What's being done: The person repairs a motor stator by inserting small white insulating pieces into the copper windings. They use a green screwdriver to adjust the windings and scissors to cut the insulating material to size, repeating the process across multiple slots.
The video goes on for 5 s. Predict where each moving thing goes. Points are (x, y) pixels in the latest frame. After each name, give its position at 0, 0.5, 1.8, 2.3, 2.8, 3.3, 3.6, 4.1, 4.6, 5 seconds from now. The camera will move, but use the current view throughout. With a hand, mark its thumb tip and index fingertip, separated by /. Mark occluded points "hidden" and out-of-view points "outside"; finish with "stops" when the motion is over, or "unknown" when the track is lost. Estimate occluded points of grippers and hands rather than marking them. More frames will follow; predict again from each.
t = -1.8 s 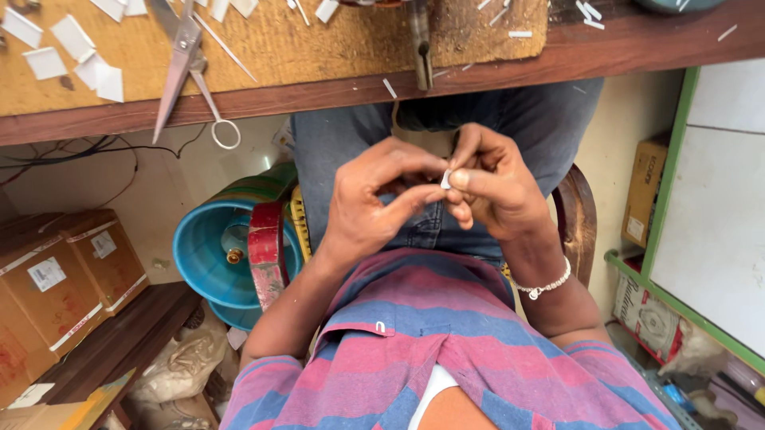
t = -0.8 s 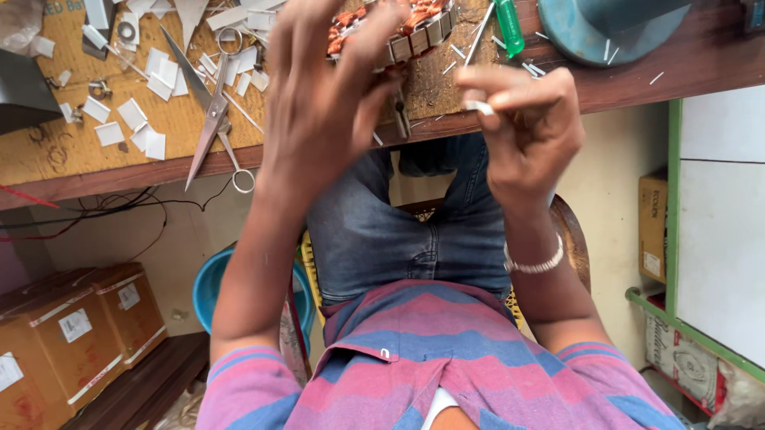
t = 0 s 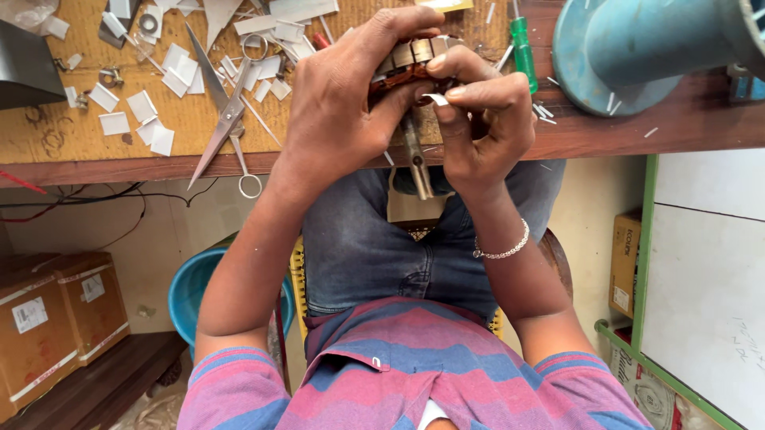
motor stator with copper windings: (409, 64) (424, 57) (422, 69) (437, 55) (439, 48) (429, 96) (426, 96) (433, 111) (432, 80) (427, 89)
small white insulating piece: (436, 99) (462, 57) (424, 77) (434, 62) (444, 85) (454, 107) (449, 109) (455, 123) (455, 88) (454, 93)
left hand: (418, 87)/(421, 29) (443, 77)/(438, 21) (417, 88)/(415, 38) (437, 75)/(425, 23) (417, 74)/(417, 27) (440, 119)/(429, 65) (440, 126)/(427, 66) (441, 133)/(435, 75) (442, 102)/(432, 44) (451, 112)/(428, 52)
right hand: (435, 97)/(464, 87) (459, 56)/(488, 56) (430, 74)/(436, 65) (452, 63)/(435, 58) (439, 69)/(431, 54) (437, 125)/(458, 53) (449, 120)/(461, 59) (461, 121)/(461, 59) (461, 100)/(466, 24) (448, 102)/(460, 39)

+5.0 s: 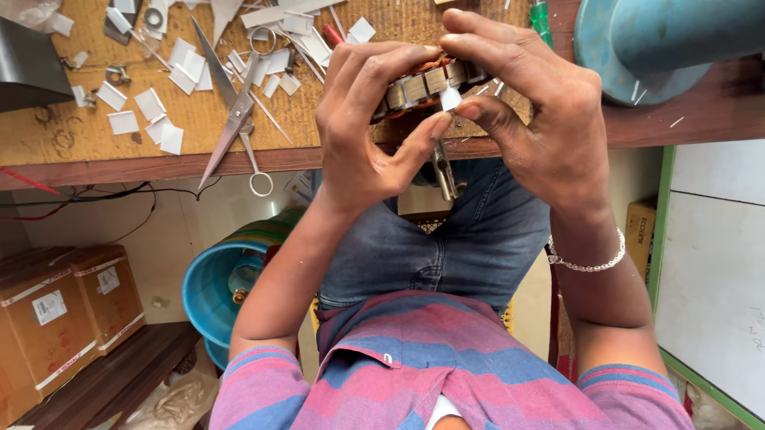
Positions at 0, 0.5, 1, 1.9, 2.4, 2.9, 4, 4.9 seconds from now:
motor stator with copper windings: (423, 88) (417, 99) (421, 106) (408, 107) (438, 113) (416, 72) (416, 66) (423, 62)
small white insulating piece: (451, 98) (445, 107) (440, 115) hidden hidden hidden hidden hidden
green-handled screwdriver: (539, 17) (539, 17) (539, 17) (539, 17) (539, 17) hidden (553, 78) (556, 68)
left hand: (448, 116)/(423, 54) (441, 119)/(415, 71) (445, 120)/(412, 75) (441, 142)/(410, 108) (441, 139)/(447, 82) (428, 94)/(427, 41) (449, 82)/(438, 29) (438, 82)/(431, 34)
right hand: (445, 109)/(457, 40) (440, 117)/(448, 47) (436, 118)/(439, 55) (427, 139)/(438, 94) (532, 52)/(511, 29) unknown

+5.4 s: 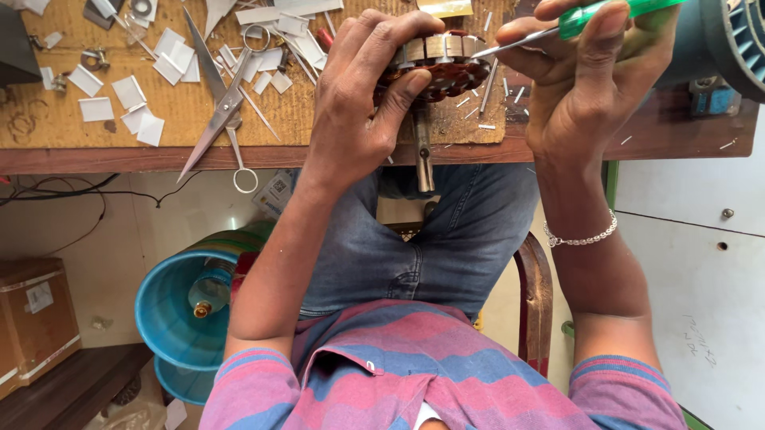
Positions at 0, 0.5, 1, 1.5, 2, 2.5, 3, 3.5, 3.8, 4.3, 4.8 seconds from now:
motor stator with copper windings: (428, 62) (435, 68) (440, 69) (425, 75) (428, 120) (426, 123) (431, 124) (448, 125) (462, 103) (457, 94) (458, 90)
green-handled screwdriver: (581, 21) (564, 40) (575, 68) (555, 93) (590, 190) (554, 195) (542, 196) (564, 124) (616, 134) (586, 151) (573, 144)
left hand: (431, 74)/(426, 34) (455, 93)/(446, 35) (458, 92)/(453, 45) (447, 95)/(437, 46) (448, 172)/(463, 116) (452, 179)/(465, 139) (456, 178)/(474, 142) (459, 175)/(468, 130) (464, 145)/(468, 95) (465, 145)/(484, 70) (475, 139)/(477, 80)
right hand: (615, 20)/outside (565, 48)/(577, 5) (557, 84)/(595, 19) (535, 113)/(570, 50) (583, 199)/(640, 147) (539, 205)/(578, 171) (519, 201)/(557, 172) (577, 128)/(573, 98) (642, 138)/(630, 121) (582, 161)/(608, 130) (555, 149)/(593, 120)

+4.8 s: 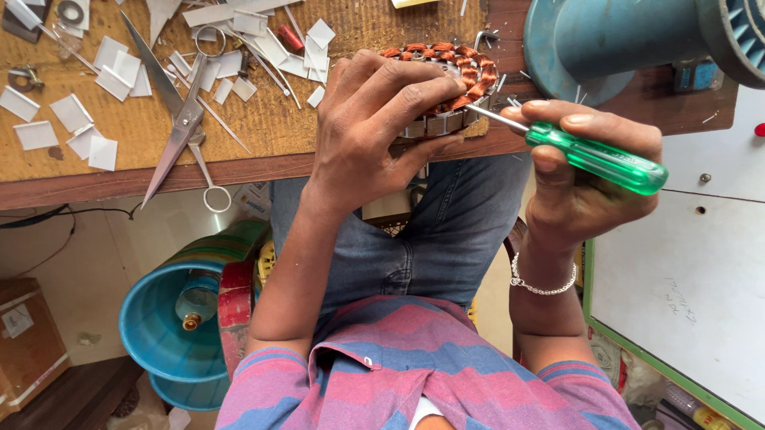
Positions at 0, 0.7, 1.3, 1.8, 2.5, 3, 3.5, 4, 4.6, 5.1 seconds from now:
motor stator with copper windings: (435, 88) (435, 88) (435, 93) (440, 96) (446, 92) (452, 89) (455, 92) (436, 87) (449, 97) (448, 92)
green-handled screwdriver: (564, 145) (562, 126) (574, 98) (589, 138) (580, 108) (567, 130) (601, 94) (604, 133) (579, 137) (578, 122)
left hand: (458, 140)/(456, 78) (455, 137)/(472, 86) (466, 143)/(474, 85) (458, 146)/(456, 76) (476, 139)/(487, 88) (477, 145)/(482, 93) (476, 147)/(483, 91) (422, 116)/(429, 77) (457, 153)/(469, 78) (458, 153)/(470, 98)
right hand: (545, 154)/(584, 116) (520, 134)/(562, 91) (549, 107)/(563, 84) (572, 151)/(596, 102) (539, 124)/(579, 77) (520, 136)/(561, 100) (566, 105)/(584, 78) (597, 140)/(600, 104) (557, 148)/(578, 105) (542, 134)/(570, 88)

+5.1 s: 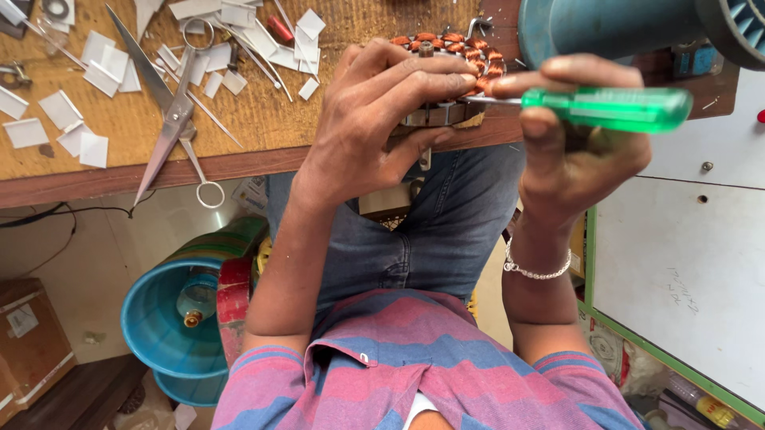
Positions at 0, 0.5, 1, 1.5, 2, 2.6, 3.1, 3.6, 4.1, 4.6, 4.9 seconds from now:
motor stator with copper windings: (440, 79) (445, 79) (443, 84) (450, 87) (447, 83) (451, 84) (445, 94) (451, 88) stops
green-handled screwdriver: (571, 106) (581, 110) (546, 165) (562, 160) (535, 173) (538, 174) (583, 164) (542, 165) (521, 182) (527, 171) (552, 179)
left hand: (452, 142)/(463, 84) (450, 136)/(465, 84) (448, 133)/(469, 82) (449, 137)/(470, 90) (453, 137)/(476, 86) (470, 139)/(487, 85) (440, 135)/(466, 80) (455, 133)/(468, 76) (464, 134)/(470, 86) (465, 132)/(468, 87) (472, 131)/(470, 85)
right hand: (535, 118)/(563, 72) (550, 125)/(570, 87) (518, 165)/(544, 132) (546, 167)/(536, 126) (502, 180)/(504, 136) (526, 176)/(527, 136) (568, 179)/(557, 138) (515, 173)/(519, 130) (494, 186)/(501, 148) (499, 175)/(503, 137) (527, 186)/(537, 145)

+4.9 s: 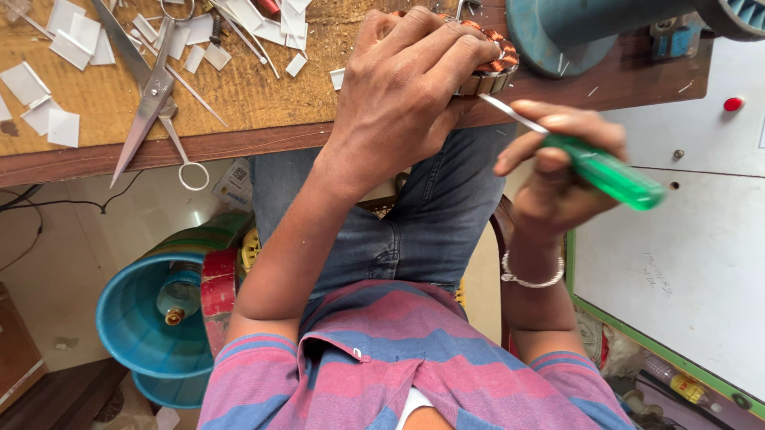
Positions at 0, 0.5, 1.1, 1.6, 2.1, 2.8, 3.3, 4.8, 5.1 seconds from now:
motor stator with copper windings: (459, 57) (462, 57) (461, 53) (435, 47) (454, 51) (456, 44) (453, 44) (452, 40) (461, 36)
green-handled screwdriver: (571, 150) (583, 108) (589, 80) (661, 110) (553, 138) (592, 137) (609, 91) (672, 119) (671, 122)
left hand: (484, 105)/(484, 53) (479, 109)/(493, 51) (482, 106)/(493, 35) (407, 76)/(422, 35) (447, 108)/(475, 38) (459, 96)/(477, 40) (459, 98)/(477, 38) (452, 90)/(471, 45) (455, 96)/(454, 28)
right hand: (547, 157)/(553, 117) (553, 111)/(560, 76) (554, 90)/(554, 54) (663, 123)/(633, 84) (520, 143)/(528, 100) (565, 143)/(563, 102) (586, 108)/(585, 62) (673, 137)/(648, 104) (674, 131)/(642, 107)

